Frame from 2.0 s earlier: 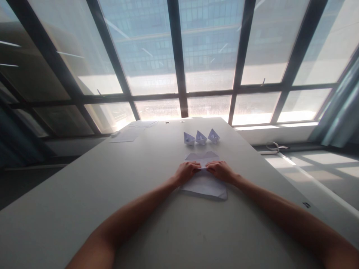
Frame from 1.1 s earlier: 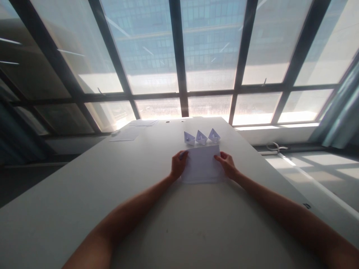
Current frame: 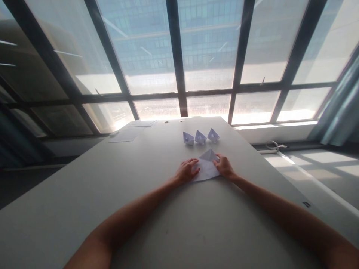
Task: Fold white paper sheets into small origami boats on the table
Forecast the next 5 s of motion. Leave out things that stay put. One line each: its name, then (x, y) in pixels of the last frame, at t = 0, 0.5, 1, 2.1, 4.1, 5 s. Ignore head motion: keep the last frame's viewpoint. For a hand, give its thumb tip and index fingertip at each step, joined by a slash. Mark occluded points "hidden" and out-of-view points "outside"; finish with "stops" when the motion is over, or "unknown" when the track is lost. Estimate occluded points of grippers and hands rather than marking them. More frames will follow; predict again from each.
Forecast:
white paper sheet with folds: (203, 167) (203, 171) (203, 171) (203, 172) (206, 170) (196, 171)
left hand: (199, 168)/(200, 162) (206, 177)/(208, 163) (205, 175)/(201, 161) (206, 173)/(204, 161) (198, 168)/(196, 160) (186, 156)/(188, 152)
right hand: (214, 161)/(213, 154) (203, 172)/(198, 162) (206, 168)/(208, 159) (204, 171)/(201, 161) (221, 150)/(215, 151) (201, 177)/(196, 167)

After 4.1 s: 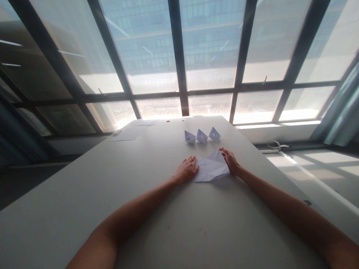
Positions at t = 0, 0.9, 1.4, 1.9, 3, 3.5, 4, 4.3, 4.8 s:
white paper sheet with folds: (207, 169) (197, 169) (201, 169) (201, 169) (202, 170) (202, 171) (203, 174) stops
left hand: (199, 167)/(198, 159) (187, 155)/(190, 150) (204, 171)/(203, 160) (207, 178)/(208, 163) unknown
right hand: (222, 149)/(216, 150) (202, 175)/(197, 165) (204, 171)/(201, 161) (207, 167)/(204, 159) (206, 173)/(203, 160) (209, 165)/(207, 160) (210, 164)/(210, 158) (210, 164)/(210, 158) (207, 177)/(205, 160)

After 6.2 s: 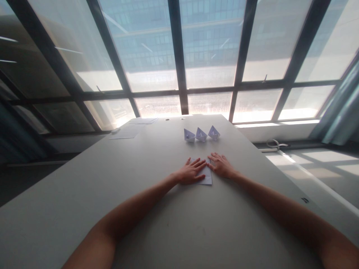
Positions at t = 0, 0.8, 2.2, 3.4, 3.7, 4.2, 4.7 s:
left hand: (206, 177)/(209, 163) (208, 181)/(212, 166) (209, 178)/(209, 162) (199, 165)/(200, 158) (200, 168)/(204, 160) (201, 167)/(203, 159) (200, 167)/(200, 157)
right hand: (208, 164)/(208, 157) (211, 162)/(210, 156) (207, 177)/(203, 159) (202, 184)/(199, 163) (204, 173)/(199, 160) (205, 187)/(198, 163) (203, 173)/(200, 163)

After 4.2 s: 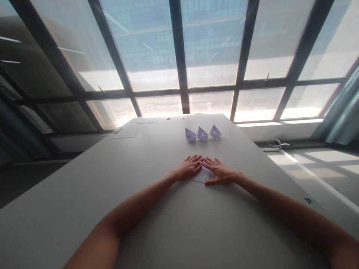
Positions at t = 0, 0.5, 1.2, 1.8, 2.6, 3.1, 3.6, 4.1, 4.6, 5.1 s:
white paper sheet with folds: (201, 173) (201, 171) (201, 171) (202, 169) (209, 169) stops
left hand: (202, 166)/(205, 158) (201, 166)/(201, 156) (201, 166)/(202, 157) (200, 157)/(199, 146) (204, 168)/(205, 153) (200, 165)/(202, 161) (209, 175)/(210, 162) (208, 173)/(206, 159) (204, 167)/(198, 157) (203, 167)/(204, 159)
right hand: (206, 186)/(199, 162) (205, 172)/(201, 162) (206, 169)/(203, 166) (205, 165)/(203, 166) (214, 157)/(214, 161) (216, 156)/(215, 159) (214, 160)/(210, 155) (207, 167)/(208, 157) (214, 160)/(216, 152) (216, 158)/(215, 147)

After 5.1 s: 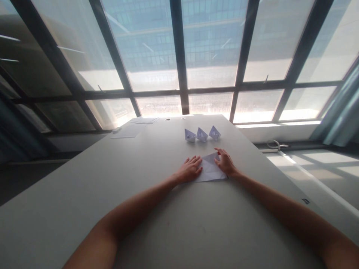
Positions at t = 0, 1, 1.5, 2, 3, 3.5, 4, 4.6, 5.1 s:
left hand: (202, 168)/(203, 160) (202, 167)/(203, 158) (206, 169)/(204, 158) (206, 170)/(204, 158) (204, 169)/(204, 158) (204, 170)/(205, 160) (207, 176)/(211, 164) (204, 168)/(201, 157) (204, 169)/(206, 159)
right hand: (215, 159)/(214, 148) (206, 170)/(201, 160) (205, 169)/(202, 159) (214, 161)/(214, 155) (205, 168)/(208, 159) (211, 163)/(216, 157) (212, 165)/(208, 158) (209, 167)/(202, 161) (206, 168)/(202, 159)

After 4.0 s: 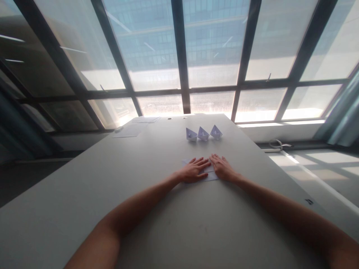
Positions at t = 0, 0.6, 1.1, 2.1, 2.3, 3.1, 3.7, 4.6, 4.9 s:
left hand: (208, 175)/(212, 163) (205, 167)/(202, 156) (205, 168)/(207, 158) (202, 163)/(202, 157) (198, 162)/(198, 155) unknown
right hand: (214, 164)/(209, 157) (210, 166)/(204, 160) (208, 167)/(203, 159) (208, 165)/(207, 165) (208, 166)/(206, 164) (215, 163)/(208, 156) (211, 164)/(208, 157) (210, 168)/(204, 163) (210, 169)/(203, 164)

